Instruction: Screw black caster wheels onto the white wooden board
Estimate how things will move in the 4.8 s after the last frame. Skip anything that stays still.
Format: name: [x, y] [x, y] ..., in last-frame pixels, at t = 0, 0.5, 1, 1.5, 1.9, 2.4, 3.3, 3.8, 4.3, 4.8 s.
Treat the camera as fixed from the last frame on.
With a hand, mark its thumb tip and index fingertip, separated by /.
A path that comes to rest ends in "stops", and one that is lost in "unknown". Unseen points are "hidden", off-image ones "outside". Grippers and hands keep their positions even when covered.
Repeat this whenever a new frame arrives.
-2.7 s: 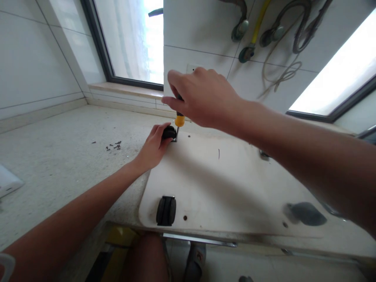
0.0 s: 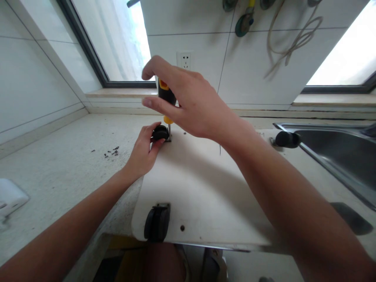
yellow and black screwdriver: [167, 106] [166, 105] [164, 106] [164, 106] [164, 106] [163, 106] [163, 107] [163, 83] [167, 92] [167, 96]
right hand: [150, 97]/[147, 88] [154, 97]/[146, 91] [158, 100]/[149, 92] [157, 102]/[150, 93] [154, 101]/[150, 94] [152, 102]/[150, 93] [149, 102]/[149, 94] [155, 67]/[145, 55] [156, 76]/[156, 72] [157, 81]/[157, 79]

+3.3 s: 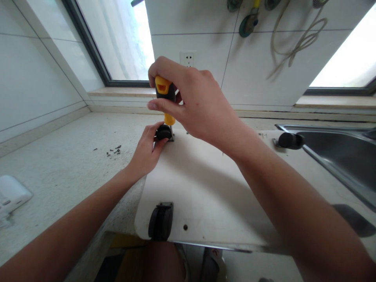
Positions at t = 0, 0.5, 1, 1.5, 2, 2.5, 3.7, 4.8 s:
yellow and black screwdriver: [168, 107] [169, 83] [172, 92] [172, 96] [167, 91] [168, 102] [170, 93] [190, 96]
right hand: [155, 102]/[155, 93] [162, 67]/[153, 55] [161, 76]/[162, 72] [162, 81]/[163, 79] [157, 81]/[161, 81] [144, 74]/[162, 84] [161, 88]/[153, 82] [177, 68]/[190, 76]

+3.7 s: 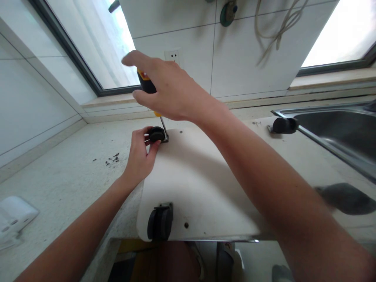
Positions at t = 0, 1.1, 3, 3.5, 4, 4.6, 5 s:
yellow and black screwdriver: [152, 94] [175, 94] hidden [174, 88] [174, 91] [170, 89] [168, 87]
small dark screw: hidden hidden [115, 152] [133, 121] [135, 122] [132, 121] [132, 119]
left hand: [158, 141]/[154, 129] [159, 141]/[154, 127] [119, 151]/[114, 154] [137, 128]/[132, 123] [135, 126]/[133, 122] [133, 123]/[131, 119] [134, 122]/[133, 115]
right hand: [142, 91]/[132, 85] [156, 67]/[172, 74] unknown

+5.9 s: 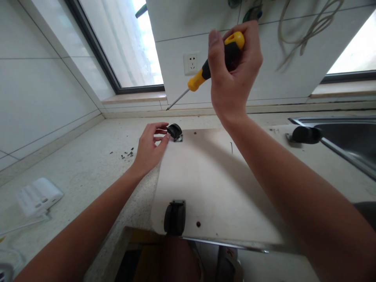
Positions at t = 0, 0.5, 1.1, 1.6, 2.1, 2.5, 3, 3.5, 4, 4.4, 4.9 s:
yellow and black screwdriver: [204, 73] [193, 84] [176, 105] [175, 105] [175, 105] [166, 104] [162, 108] [163, 107] [163, 109] [164, 108] [165, 111]
small dark screw: [169, 108] [172, 138] [172, 140] [172, 141] [172, 140] [170, 141] [163, 141] stops
left hand: [170, 135]/[168, 124] [173, 138]/[171, 125] [173, 140]/[173, 127] stops
right hand: [217, 34]/[222, 50] [182, 52]/[199, 67] [158, 94]/[166, 94] [157, 92]/[167, 94] [156, 93]/[167, 94] [146, 96]/[156, 94] [145, 106]/[145, 96] [149, 106]/[148, 95] [148, 106]/[142, 97] [153, 114]/[144, 99] [150, 102]/[153, 96]

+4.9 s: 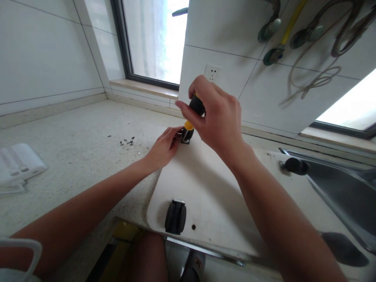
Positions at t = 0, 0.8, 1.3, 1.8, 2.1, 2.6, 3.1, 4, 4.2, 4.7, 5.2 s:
yellow and black screwdriver: [193, 114] [196, 111] [185, 113] [193, 114] [190, 111] [188, 110] [194, 110] [184, 112] [187, 110] [187, 110] [229, 69]
left hand: [176, 140]/[185, 130] [176, 140]/[185, 129] [175, 141]/[183, 134] [175, 141]/[184, 132] [175, 141]/[184, 134] [175, 140]/[183, 135] [177, 140]/[185, 134] [177, 140]/[184, 135] [177, 140]/[184, 134] [176, 140]/[185, 133] [148, 128]/[152, 124]
right hand: [185, 102]/[187, 96] [189, 99]/[188, 96] [176, 111]/[170, 102] [187, 115]/[174, 98] [175, 106]/[184, 99] [174, 108]/[177, 100] [177, 102]/[185, 96] [175, 109]/[168, 99] [182, 112]/[167, 96] [182, 107]/[170, 87] [215, 69]/[201, 23]

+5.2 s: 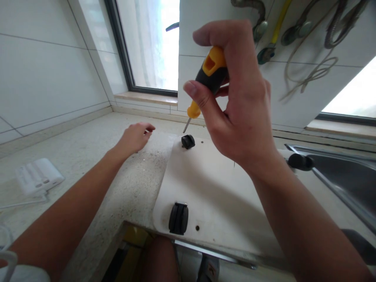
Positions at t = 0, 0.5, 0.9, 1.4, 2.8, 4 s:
yellow and black screwdriver: [205, 85] [212, 81] [216, 79] [219, 79] [209, 87] [182, 100]
black caster wheel: [188, 142] [188, 142] [188, 142] [188, 142] [179, 135] [181, 137]
small dark screw: hidden hidden [157, 128] [173, 129] [184, 119] [172, 137]
left hand: [150, 135]/[154, 132] [133, 151]/[131, 151] [157, 129]/[158, 128] [173, 131]/[171, 126] [188, 145]/[187, 139] [189, 156]/[195, 139]
right hand: [194, 86]/[176, 54] [201, 79]/[190, 56] [208, 71]/[206, 50] [209, 68]/[220, 51] [196, 71]/[211, 69] [174, 91]/[179, 87]

